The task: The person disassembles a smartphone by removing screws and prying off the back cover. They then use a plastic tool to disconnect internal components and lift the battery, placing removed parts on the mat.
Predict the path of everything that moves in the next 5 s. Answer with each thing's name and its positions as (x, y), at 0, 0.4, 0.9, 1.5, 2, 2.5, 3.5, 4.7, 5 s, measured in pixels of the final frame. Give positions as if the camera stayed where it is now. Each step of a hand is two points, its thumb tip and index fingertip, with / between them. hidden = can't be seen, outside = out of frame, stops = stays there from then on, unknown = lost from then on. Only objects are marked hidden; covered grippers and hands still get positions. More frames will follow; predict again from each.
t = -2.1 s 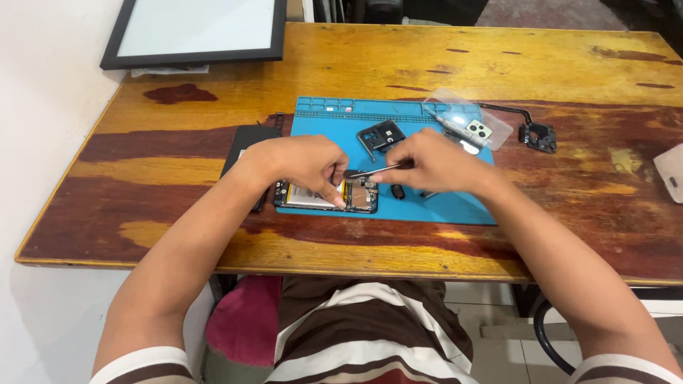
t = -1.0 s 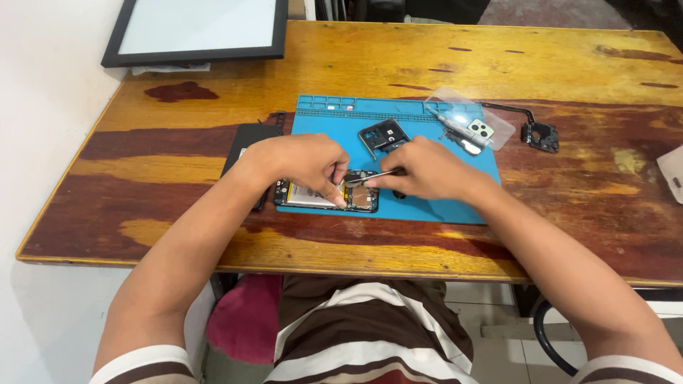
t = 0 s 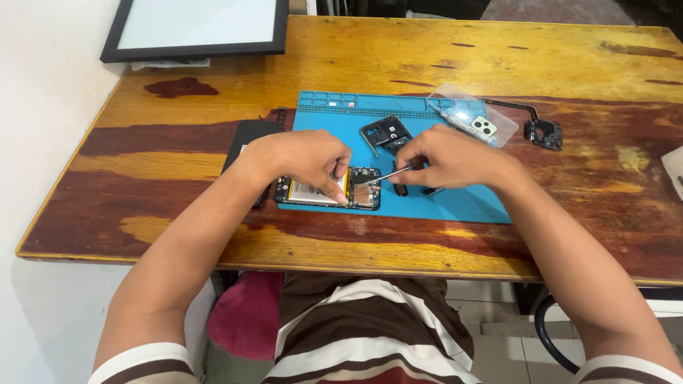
small black cleaning brush: (390, 175) (392, 176) (387, 185) (392, 148) (397, 142) (393, 148) stops
left hand: (340, 207)/(330, 177) (341, 208)/(331, 177) (340, 207)/(330, 176) (349, 197)/(335, 177) (346, 222)/(358, 193) (343, 237)/(356, 204) (360, 233)/(362, 201) (352, 221)/(356, 190) (352, 215)/(362, 177)
right hand: (394, 181)/(406, 182) (394, 184)/(408, 185) (391, 193)/(402, 193) (395, 162)/(407, 160) (403, 154)/(414, 152) (394, 160)/(408, 158) (405, 162)/(421, 159) stops

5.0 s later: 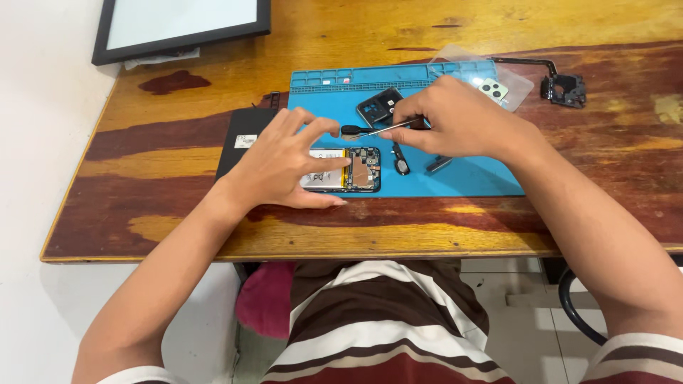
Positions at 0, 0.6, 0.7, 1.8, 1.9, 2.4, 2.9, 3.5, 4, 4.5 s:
left hand: (339, 202)/(345, 162) (341, 201)/(347, 164) (341, 200)/(347, 165) (347, 195)/(346, 155) (345, 198)/(345, 155) (330, 201)/(328, 163) (329, 199)/(326, 165) (331, 210)/(327, 164) (332, 208)/(337, 170) (330, 206)/(337, 163)
right hand: (389, 139)/(408, 136) (388, 138)/(408, 134) (387, 138)/(407, 133) (388, 137)/(402, 131) (388, 138)/(404, 132) (382, 129)/(391, 120) (388, 132)/(395, 122) (387, 134)/(395, 126) (394, 133)/(405, 123) (390, 132)/(405, 120)

